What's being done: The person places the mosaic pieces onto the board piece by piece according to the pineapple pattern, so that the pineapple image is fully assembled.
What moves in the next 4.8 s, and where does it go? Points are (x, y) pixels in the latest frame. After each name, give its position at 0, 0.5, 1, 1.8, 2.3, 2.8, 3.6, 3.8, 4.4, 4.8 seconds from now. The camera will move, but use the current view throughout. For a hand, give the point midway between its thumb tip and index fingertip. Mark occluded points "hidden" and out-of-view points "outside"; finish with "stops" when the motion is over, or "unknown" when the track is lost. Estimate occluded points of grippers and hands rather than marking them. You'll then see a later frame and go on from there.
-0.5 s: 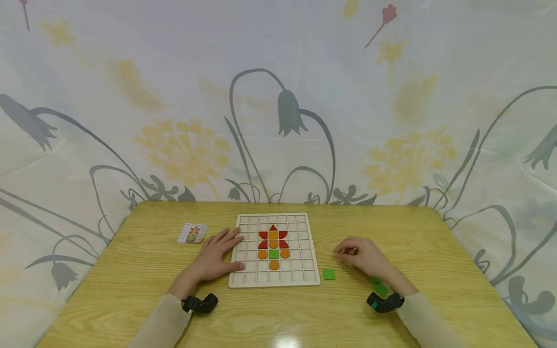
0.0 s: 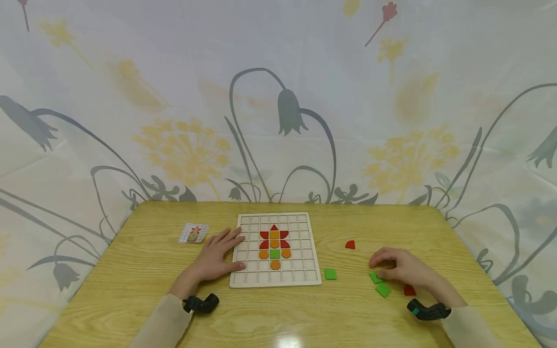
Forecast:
green square mosaic piece: (376, 277) (375, 277) (370, 263) (331, 253) (295, 262) (289, 265) stops
green square mosaic piece: (383, 290) (383, 290) (373, 275) stops
right hand: (372, 267) (374, 273) (370, 260) (333, 253) (298, 263) (291, 266) (289, 264) (290, 263) (316, 255) (328, 263)

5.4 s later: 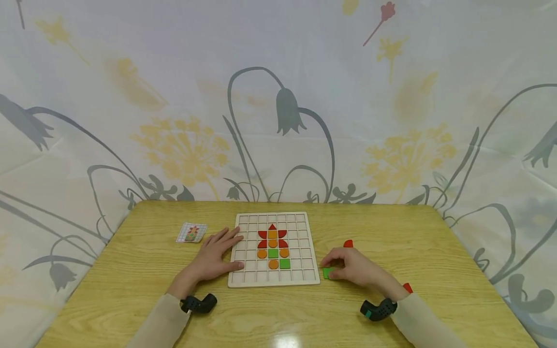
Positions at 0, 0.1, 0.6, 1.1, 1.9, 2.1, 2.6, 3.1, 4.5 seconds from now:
green square mosaic piece: (328, 274) (328, 274) (328, 270) (322, 262) (287, 266) (276, 267) (264, 266) stops
right hand: (325, 270) (325, 271) (326, 269) (323, 263) (289, 266) (279, 268) (266, 267) (266, 267) (288, 252)

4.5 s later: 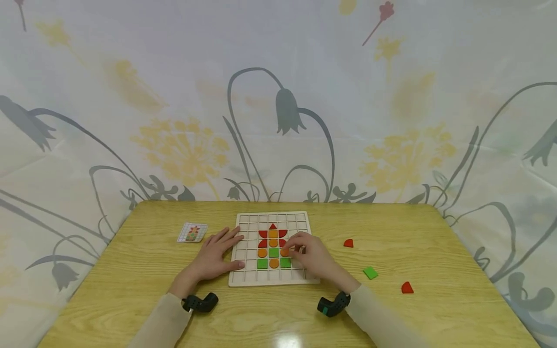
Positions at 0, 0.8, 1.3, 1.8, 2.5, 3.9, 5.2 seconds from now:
green square mosaic piece: (370, 273) (370, 273) (370, 274) (369, 271) (367, 262) (289, 270) (276, 274)
right hand: (289, 251) (363, 254) (365, 263) (366, 267) (367, 261) (291, 270) (279, 280)

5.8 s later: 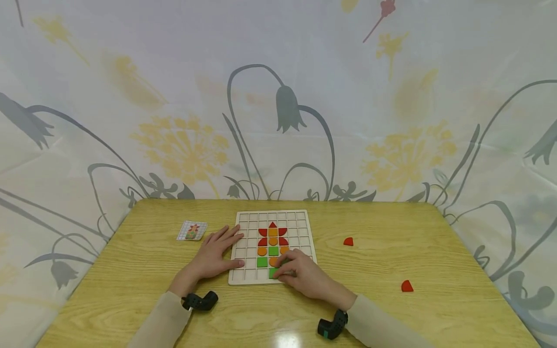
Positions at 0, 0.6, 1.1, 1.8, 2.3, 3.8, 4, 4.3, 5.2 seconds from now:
red quarter-circle mosaic piece: (348, 242) (348, 242) (348, 242) (348, 242) (348, 242) (350, 239) (340, 245) (319, 255) (285, 273)
right hand: (278, 278) (280, 274) (309, 250) (350, 238) (349, 240) (351, 237) (340, 243) (321, 253) (290, 270)

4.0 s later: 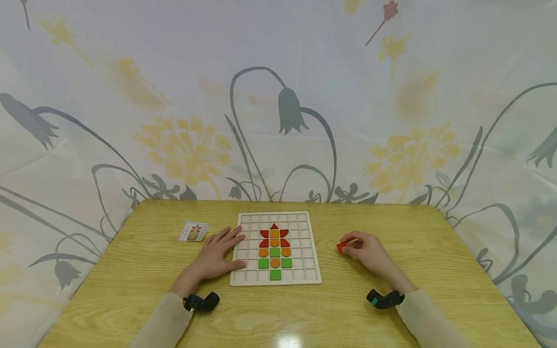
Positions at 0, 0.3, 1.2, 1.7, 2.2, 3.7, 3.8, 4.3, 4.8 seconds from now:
red quarter-circle mosaic piece: (341, 247) (321, 257) (287, 275) stops
right hand: (342, 245) (322, 255) (292, 272) (289, 273) (284, 276) (341, 255) (354, 255) (402, 271) (408, 282)

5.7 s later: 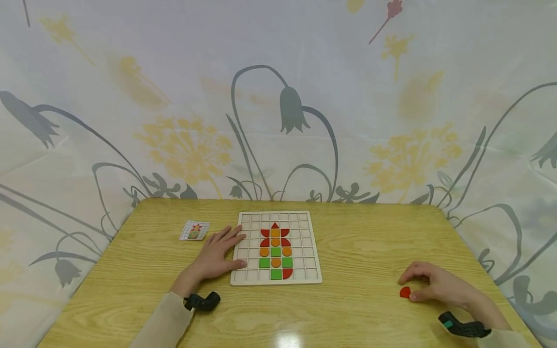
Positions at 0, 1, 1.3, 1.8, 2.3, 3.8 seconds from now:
red quarter-circle mosaic piece: (405, 292) (387, 262) (362, 258) (318, 257) (285, 261) hidden
right hand: (405, 287) (385, 258) (360, 256) (317, 256) (284, 259) unknown

